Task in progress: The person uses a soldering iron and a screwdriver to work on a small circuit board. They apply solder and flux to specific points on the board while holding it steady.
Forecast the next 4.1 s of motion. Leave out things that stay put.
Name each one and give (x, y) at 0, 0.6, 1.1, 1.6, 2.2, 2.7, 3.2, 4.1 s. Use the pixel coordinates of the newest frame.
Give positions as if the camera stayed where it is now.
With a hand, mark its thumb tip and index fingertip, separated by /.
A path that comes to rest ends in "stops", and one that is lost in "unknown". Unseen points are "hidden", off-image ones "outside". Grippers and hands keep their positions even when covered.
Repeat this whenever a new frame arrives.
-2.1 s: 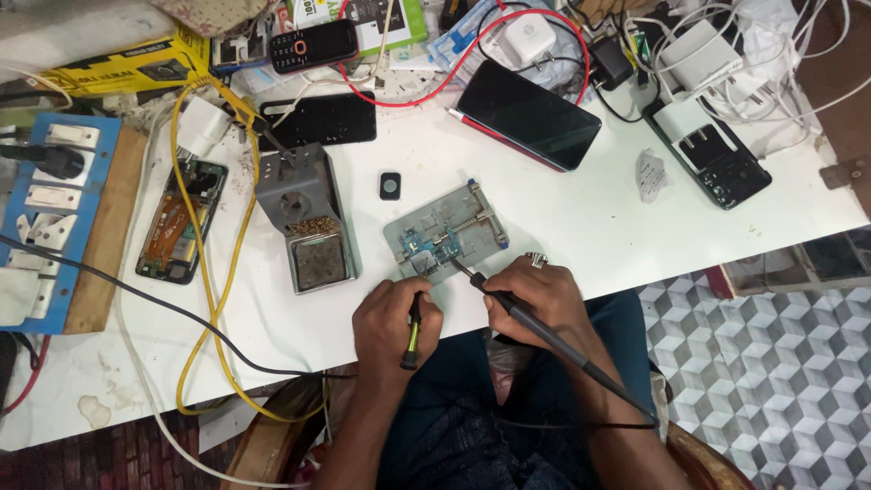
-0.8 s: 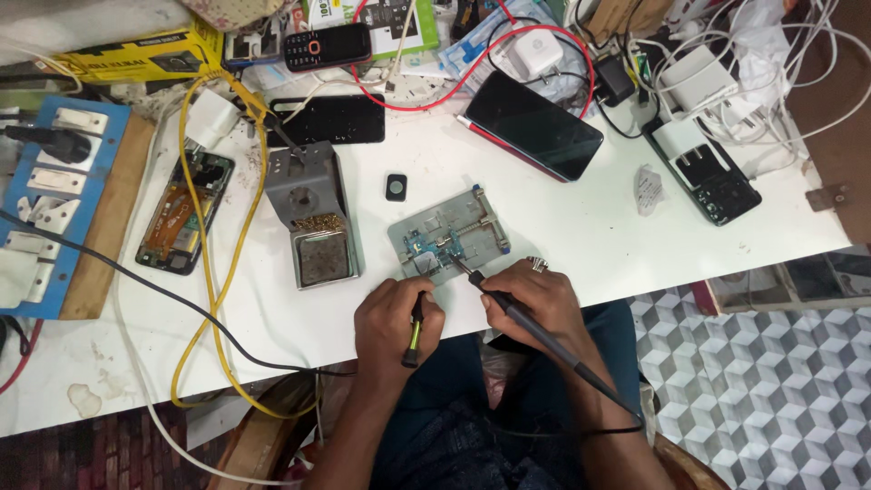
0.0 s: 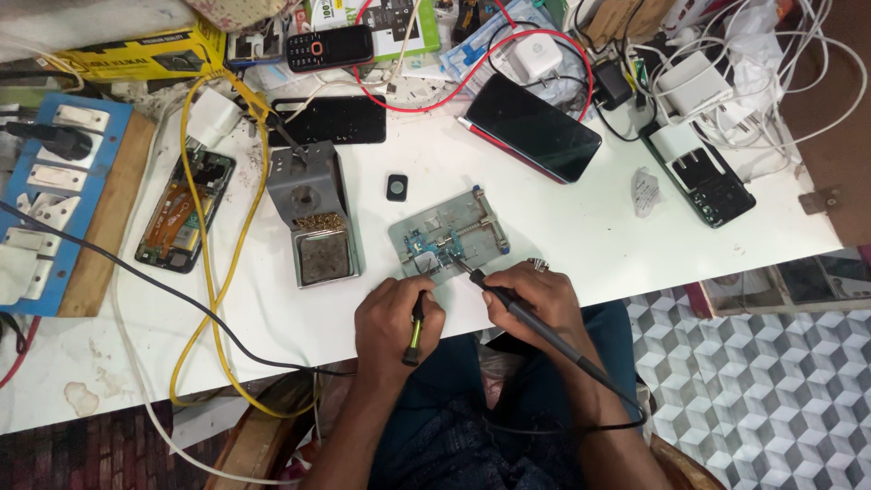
dark gray soldering iron: (538, 325) (537, 328) (538, 327) (538, 329) (538, 326) (539, 325) (541, 324) (574, 302)
right hand: (485, 298)/(490, 284) (483, 297)/(487, 283) (482, 296)/(488, 282) (482, 296)/(486, 283) (481, 297)/(487, 282) (482, 296)/(488, 281) (484, 296)/(487, 281) (513, 278)/(527, 260)

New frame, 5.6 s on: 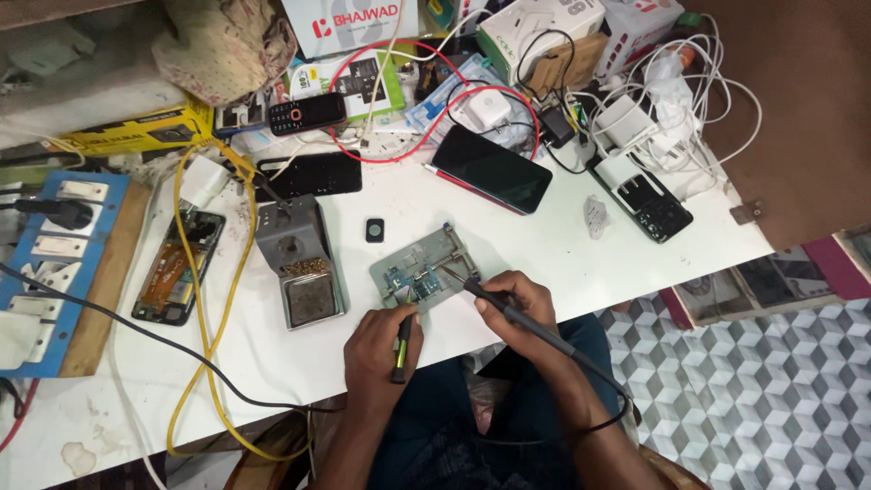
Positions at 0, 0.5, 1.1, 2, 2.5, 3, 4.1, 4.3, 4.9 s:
dark gray soldering iron: (528, 324) (527, 328) (522, 342) (519, 350) (517, 350) stops
right hand: (478, 304)/(484, 293) (476, 306)/(483, 295) (474, 323)/(478, 306) (473, 326)/(477, 311) (472, 327)/(476, 310) (470, 326)/(476, 312) (470, 325)/(477, 315) (469, 325)/(476, 315) (469, 328)/(469, 319)

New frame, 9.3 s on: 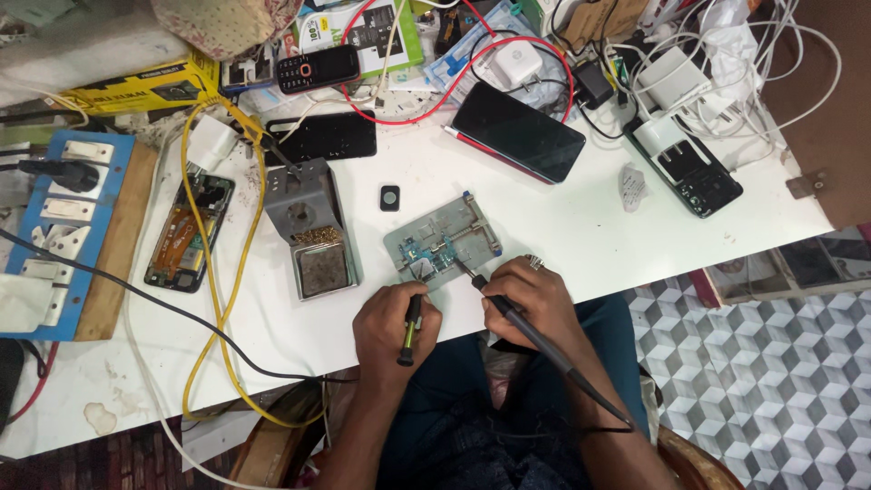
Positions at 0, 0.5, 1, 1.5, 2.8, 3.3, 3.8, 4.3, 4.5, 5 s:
dark gray soldering iron: (532, 333) (532, 335) (532, 337) (546, 321) (581, 280) (570, 271) (417, 304) (393, 294) (389, 295) (391, 303)
black and green screwdriver: (411, 325) (410, 326) (411, 325) (411, 325) (417, 339) (373, 361) (296, 319) (287, 284) stops
left hand: (425, 301)/(421, 290) (426, 301)/(421, 291) (426, 301)/(420, 290) (425, 301)/(420, 291) (433, 315)/(426, 303) (386, 331)/(379, 316) (307, 290)/(294, 273) (305, 264)/(294, 242) stops
right hand: (490, 306)/(490, 295) (489, 306)/(491, 294) (486, 307)/(489, 294) (497, 293)/(506, 284) (546, 262)/(557, 242) (534, 258)/(538, 241) (378, 295)/(373, 265) (353, 276)/(349, 248) (348, 278)/(346, 249) (352, 286)/(342, 253)

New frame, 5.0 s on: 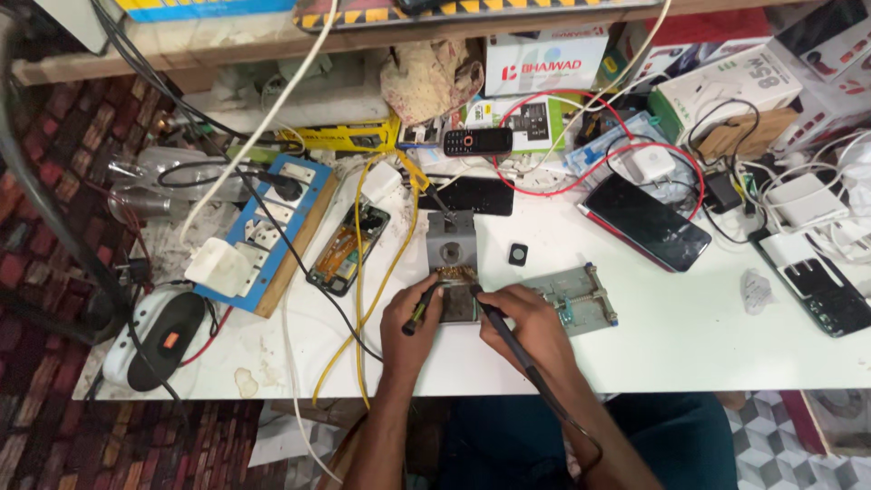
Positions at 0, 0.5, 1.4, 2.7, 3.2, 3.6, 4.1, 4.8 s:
dark gray soldering iron: (514, 346) (499, 341) (514, 341) (513, 350) (496, 351) (487, 354) (503, 347) (502, 334)
right hand: (483, 323)/(480, 293) (481, 320)/(472, 293) (481, 316)/(483, 293) (478, 316)/(486, 296) (482, 322)/(470, 298) (488, 333)/(465, 307) (476, 316)/(474, 294) (471, 308)/(470, 290)

